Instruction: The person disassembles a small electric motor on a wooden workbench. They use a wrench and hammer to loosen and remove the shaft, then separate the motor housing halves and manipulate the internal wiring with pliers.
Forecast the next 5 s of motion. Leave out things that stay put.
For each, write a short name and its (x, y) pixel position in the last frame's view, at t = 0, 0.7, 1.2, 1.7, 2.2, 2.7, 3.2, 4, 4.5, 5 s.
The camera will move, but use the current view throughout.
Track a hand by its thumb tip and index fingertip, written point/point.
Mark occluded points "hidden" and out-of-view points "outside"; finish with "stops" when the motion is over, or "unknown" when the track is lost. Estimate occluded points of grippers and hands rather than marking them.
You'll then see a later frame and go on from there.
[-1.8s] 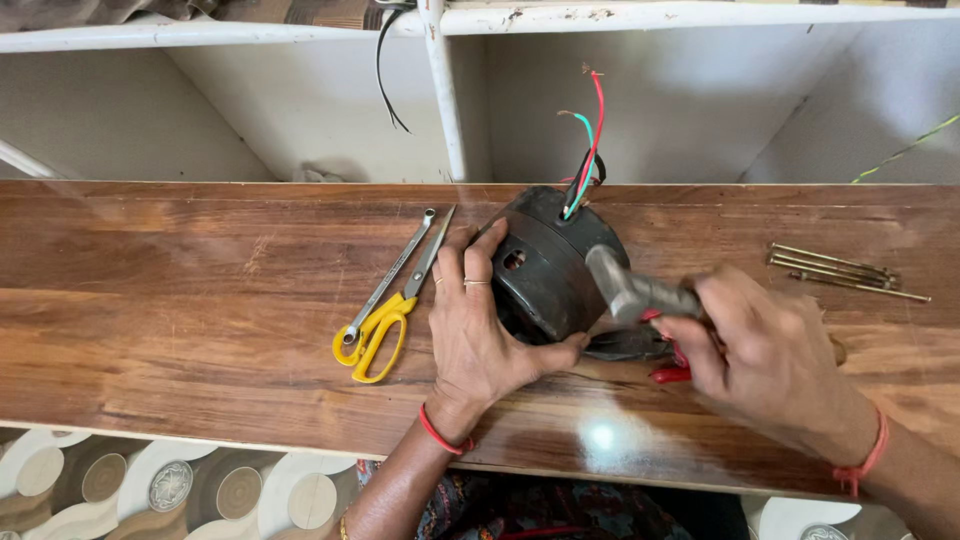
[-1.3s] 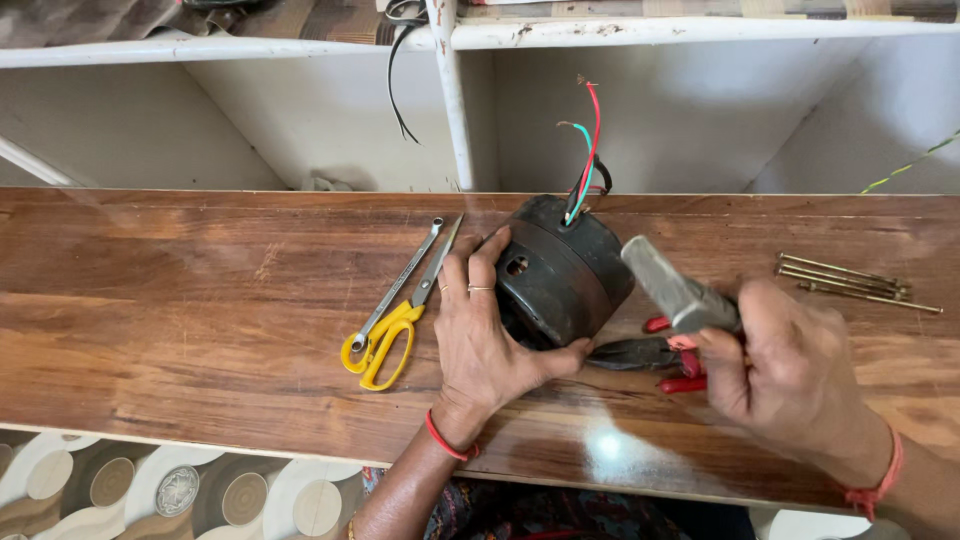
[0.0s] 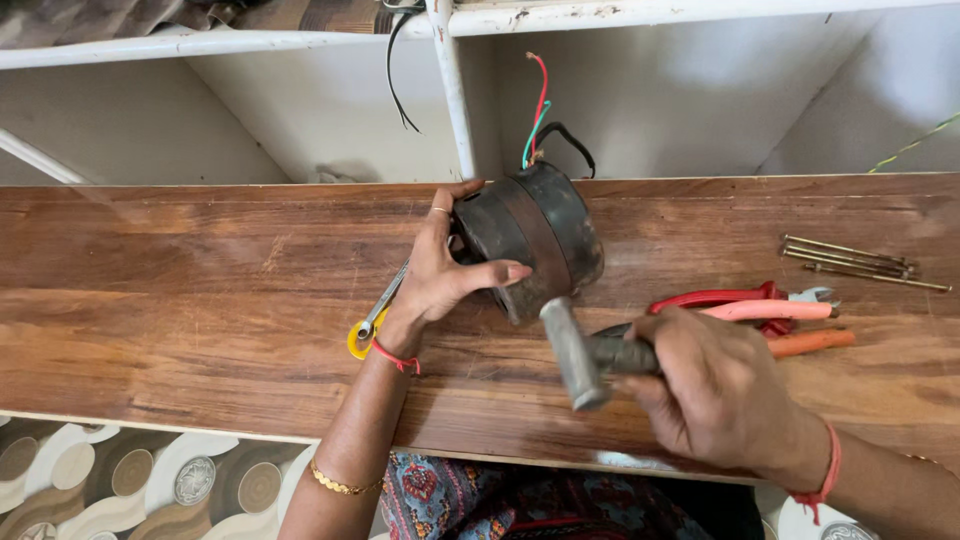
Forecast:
black electric motor with wires: (528, 241) (524, 244) (525, 252) (550, 262) (589, 269) (587, 265) (586, 270) (590, 269) (581, 266) (533, 238)
hammer with wooden handle: (675, 360) (686, 290) (714, 295) (797, 289) (729, 211) (720, 195) (700, 205) (715, 206) (778, 237) (719, 288)
left hand: (519, 275)/(483, 188) (515, 281)/(477, 193) (516, 286)/(479, 194) (608, 326)/(494, 233) (634, 349)/(561, 250) (638, 351)/(562, 249) (638, 348)/(563, 246) (638, 341)/(564, 242) (625, 338)/(534, 242) (535, 286)/(486, 183)
right hand: (634, 376)/(666, 349) (637, 308)/(678, 294) (654, 289)/(697, 282) (734, 301)/(760, 266) (701, 249)/(687, 175) (658, 224)/(694, 185) (645, 222)/(708, 189) (663, 221)/(713, 187) (734, 268)/(783, 235) (678, 314)/(716, 267)

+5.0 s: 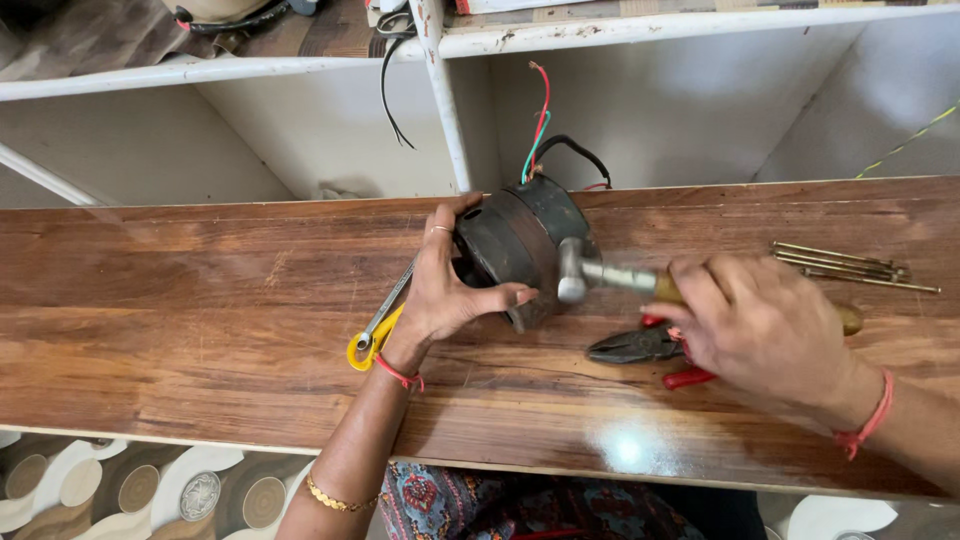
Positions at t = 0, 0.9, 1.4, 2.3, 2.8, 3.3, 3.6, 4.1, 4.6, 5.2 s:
black electric motor with wires: (523, 249) (512, 252) (513, 247) (508, 231) (508, 238) (509, 235) (512, 253) (530, 278) (532, 276) (539, 285)
hammer with wooden handle: (702, 294) (700, 348) (701, 339) (706, 305) (684, 380) (718, 311) (704, 345) (759, 226) (729, 263) (747, 272)
left hand: (526, 295)/(477, 197) (497, 282)/(475, 197) (492, 279)/(475, 198) (502, 300)/(482, 172) (499, 300)/(482, 173) (496, 304)/(479, 177) (500, 310)/(482, 179) (537, 343)/(489, 231) (537, 338)/(489, 231) (536, 356)/(513, 265)
right hand: (664, 319)/(698, 273) (659, 345)/(685, 293) (653, 334)/(686, 294) (641, 344)/(666, 305) (634, 390)/(644, 331) (641, 329)/(660, 304) (661, 335)/(690, 325) (726, 268)/(758, 231) (687, 285)/(694, 231) (696, 283)/(715, 253)

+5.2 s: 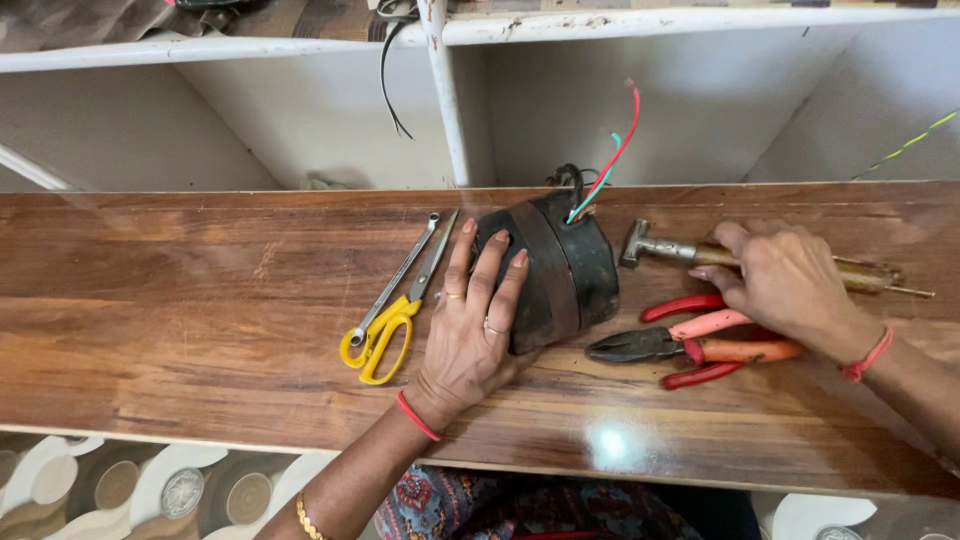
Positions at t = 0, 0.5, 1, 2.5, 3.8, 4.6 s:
black electric motor with wires: (546, 272) (548, 272) (557, 250) (555, 244) (562, 253) (554, 240)
hammer with wooden handle: (750, 262) (795, 282) hidden (763, 251) (773, 180) (900, 255)
left hand: (539, 344)/(522, 250) (556, 336)/(471, 192) (566, 332)/(506, 202) (570, 327)/(516, 178) (572, 330)/(515, 209) (551, 315)/(500, 188)
right hand: (697, 273)/(717, 243) (607, 312)/(556, 219) (601, 314)/(563, 162) (735, 262)/(757, 235) (673, 183)/(700, 153) (826, 252)/(865, 231)

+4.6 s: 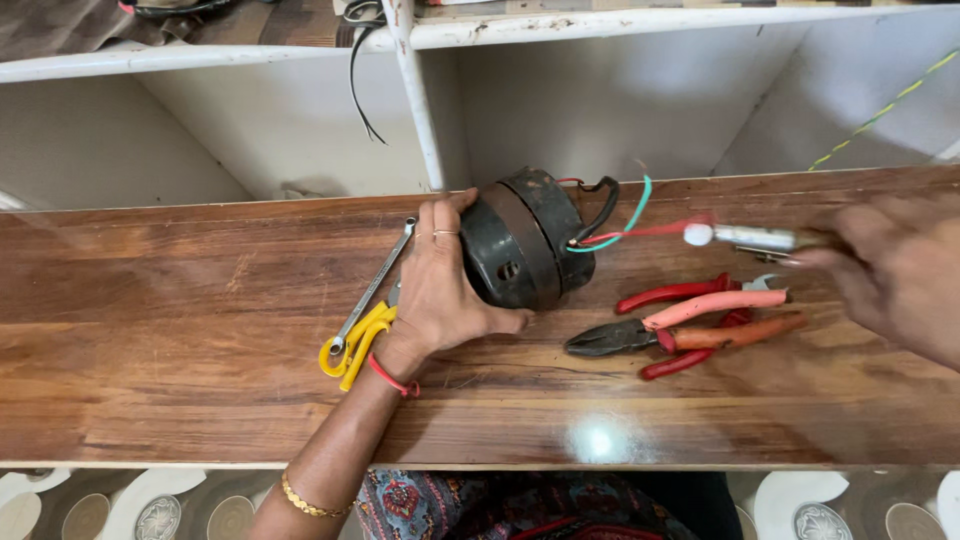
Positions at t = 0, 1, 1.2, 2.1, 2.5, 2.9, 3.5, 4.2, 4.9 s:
hammer with wooden handle: (847, 245) (725, 250) stops
left hand: (525, 314)/(471, 191) (483, 280)/(484, 171) (474, 259)/(492, 169) (473, 256)/(495, 171) (474, 254)/(492, 170) stops
right hand: (782, 244)/(816, 224) (570, 302)/(555, 146) (557, 309)/(557, 141) (552, 298)/(546, 154) (550, 297)/(547, 156) (553, 299)/(548, 155) (556, 290)/(547, 153) (557, 182)/(542, 175) (545, 181)/(543, 179)

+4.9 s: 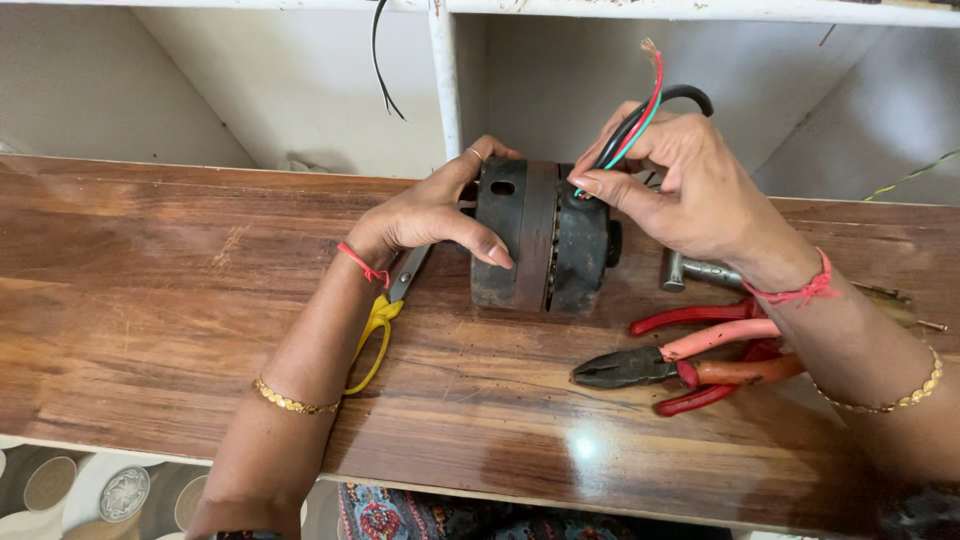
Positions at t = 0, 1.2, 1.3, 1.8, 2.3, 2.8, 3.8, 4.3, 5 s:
left hand: (501, 260)/(523, 170) (531, 306)/(566, 154) (526, 307)/(565, 156) (524, 306)/(561, 160) (522, 307)/(562, 161) (523, 306)/(563, 160) (526, 308)/(564, 163) (530, 307)/(562, 163) (535, 306)/(560, 164)
right hand: (587, 186)/(583, 184) (569, 308)/(587, 152) (574, 308)/(584, 154) (574, 307)/(587, 154) (570, 308)/(591, 154) (578, 311)/(597, 154) (587, 312)/(592, 159) stops

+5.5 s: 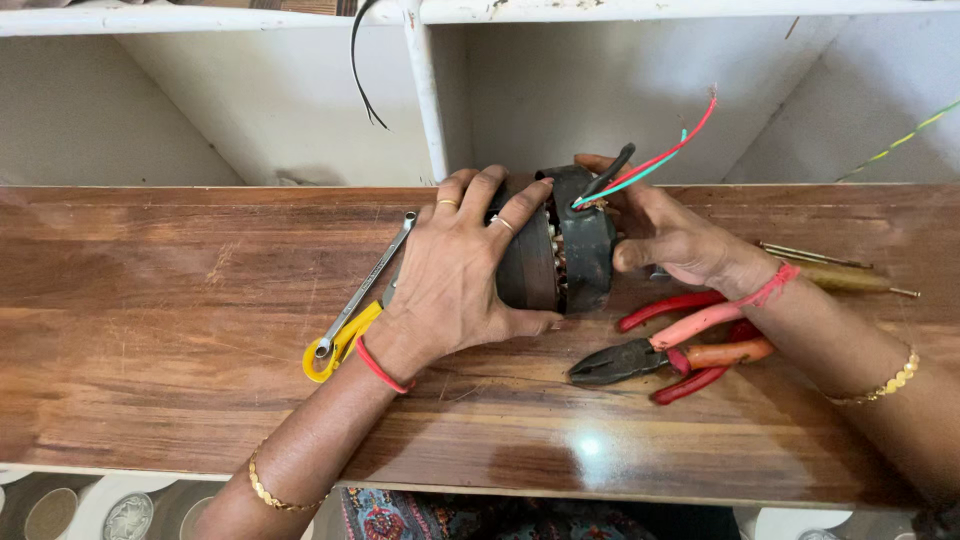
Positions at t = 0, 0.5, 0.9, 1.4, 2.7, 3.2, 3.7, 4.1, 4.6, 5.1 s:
black electric motor with wires: (543, 245) (540, 255) (542, 251) (541, 253) (535, 240) (543, 245) (539, 244) (546, 240) (513, 223) (536, 217)
left hand: (553, 328)/(543, 172) (529, 315)/(502, 187) (521, 303)/(504, 187) (516, 297)/(504, 183) (559, 237)/(560, 170) (568, 284)/(538, 175) (556, 309)/(531, 175) (560, 321)/(532, 170) (521, 258)/(529, 159) (526, 300)/(536, 135)
right hand: (616, 257)/(580, 155) (597, 294)/(555, 179) (608, 272)/(552, 181) (602, 276)/(557, 186) (628, 140)/(639, 122) (586, 187)/(584, 182) (605, 197)/(589, 193) (600, 185)/(599, 154) (572, 284)/(563, 140) (554, 286)/(565, 134)

